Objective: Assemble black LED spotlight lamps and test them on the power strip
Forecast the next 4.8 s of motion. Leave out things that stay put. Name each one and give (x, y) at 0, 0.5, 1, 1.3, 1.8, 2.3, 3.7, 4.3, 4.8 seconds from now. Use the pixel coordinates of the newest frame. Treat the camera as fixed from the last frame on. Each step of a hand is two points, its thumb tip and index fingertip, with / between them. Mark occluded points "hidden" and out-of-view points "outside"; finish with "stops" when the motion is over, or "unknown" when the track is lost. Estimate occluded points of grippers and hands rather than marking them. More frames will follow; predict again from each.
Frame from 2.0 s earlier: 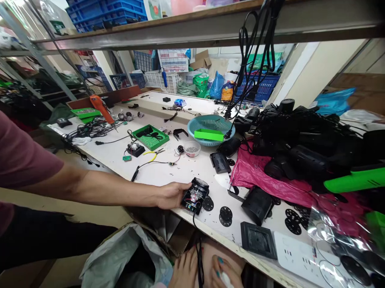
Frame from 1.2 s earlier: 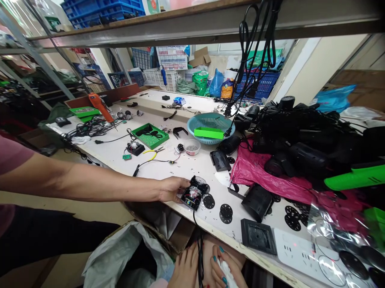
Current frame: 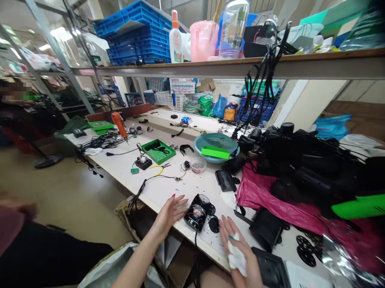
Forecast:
open black LED spotlight lamp with power cord: (197, 213) (201, 210) (234, 244) (239, 245) (242, 247) (244, 236) (253, 238) stops
crumpled white tissue: (236, 256) (221, 248) outside outside outside outside outside outside outside
left hand: (173, 194)/(184, 193) (191, 196)/(201, 196) (230, 237)/(230, 217) (236, 250)/(231, 218) (243, 252)/(238, 223) (241, 236)/(234, 211) unknown
right hand: (231, 235)/(229, 218) (217, 225)/(218, 208) (240, 261)/(228, 252) (246, 272)/(233, 257) (251, 270)/(240, 261) (253, 251)/(245, 246) (264, 250)/(255, 249) (277, 256)/(254, 239) (277, 256)/(260, 243)

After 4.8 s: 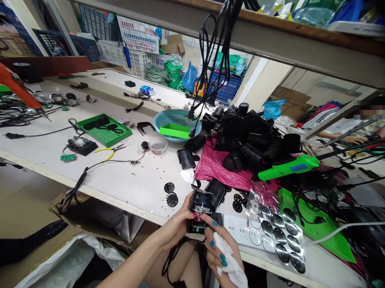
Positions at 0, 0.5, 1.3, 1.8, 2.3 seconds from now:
crumpled white tissue: (229, 260) (224, 259) (216, 267) (215, 260) (201, 248)
left hand: (196, 216)/(200, 190) (194, 221)/(200, 194) (200, 237)/(201, 193) (194, 224)/(199, 196) (195, 220)/(197, 193)
right hand: (214, 225)/(204, 216) (210, 226)/(201, 218) (207, 224)/(206, 229) (211, 226)/(206, 223) (203, 227)/(201, 216)

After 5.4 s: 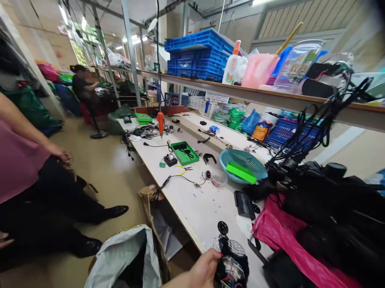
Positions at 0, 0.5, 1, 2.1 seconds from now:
open black LED spotlight lamp with power cord: (232, 265) (248, 272) (239, 262) (235, 267)
left hand: (218, 251)/(231, 263) (238, 257)/(252, 263) (230, 248)/(242, 254) (228, 239)/(243, 254)

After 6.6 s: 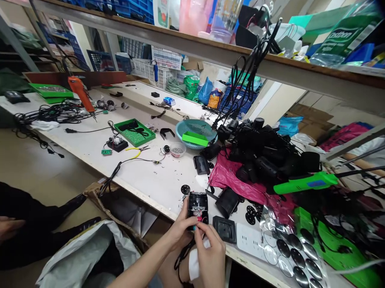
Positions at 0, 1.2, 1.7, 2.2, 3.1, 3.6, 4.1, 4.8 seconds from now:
open black LED spotlight lamp with power cord: (198, 210) (203, 215) (209, 214) (201, 211) (198, 210) (194, 209) (182, 209) (177, 215)
crumpled white tissue: (195, 262) (232, 263) (241, 269) (204, 266) (212, 266) (200, 270) (189, 269) (177, 286)
left hand: (197, 218)/(189, 195) (199, 221)/(203, 201) (199, 220)/(202, 200) (200, 210)/(196, 192) (202, 210)/(194, 195) (198, 213)/(192, 196) (189, 215)/(180, 199) (184, 220)/(175, 200)
right hand: (197, 231)/(193, 229) (214, 231)/(202, 218) (218, 232)/(206, 219) (204, 229)/(205, 216) (214, 231)/(212, 224) (207, 234)/(201, 217) (190, 237)/(190, 225) (187, 239)/(184, 242)

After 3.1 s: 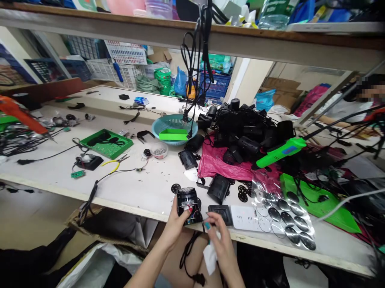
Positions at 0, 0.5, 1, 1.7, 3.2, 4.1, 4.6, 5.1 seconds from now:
open black LED spotlight lamp with power cord: (189, 206) (184, 207) (170, 212) (164, 220) (176, 225) (162, 259) (139, 247) (188, 246)
crumpled white tissue: (210, 256) (200, 263) (186, 269) outside (232, 213) outside outside (253, 244)
left hand: (191, 206)/(183, 192) (187, 211)/(180, 195) (176, 217)/(168, 202) (171, 224)/(162, 205) (183, 234)/(172, 215) (169, 256)/(160, 249) (156, 242)/(153, 234) (199, 247)/(188, 234)
right hand: (206, 222)/(205, 215) (201, 227)/(193, 212) (183, 237)/(181, 225) (179, 241)/(177, 244) (217, 198)/(223, 177) (235, 275)/(223, 257) (236, 263)/(227, 249) (248, 217)/(243, 213)

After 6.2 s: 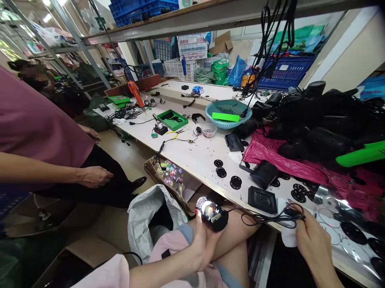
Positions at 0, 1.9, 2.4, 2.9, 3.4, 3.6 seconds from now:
crumpled white tissue: (289, 235) (242, 255) (236, 255) (263, 258) (279, 192) (281, 191)
black lamp housing cover with bracket: (264, 174) (264, 174) (264, 174) (264, 174) (263, 172) (258, 164)
right hand: (299, 218)/(291, 205) (226, 248)/(212, 216) (225, 256)/(212, 218) (251, 233)/(239, 204) (259, 181)/(266, 162) (258, 179)/(262, 153)

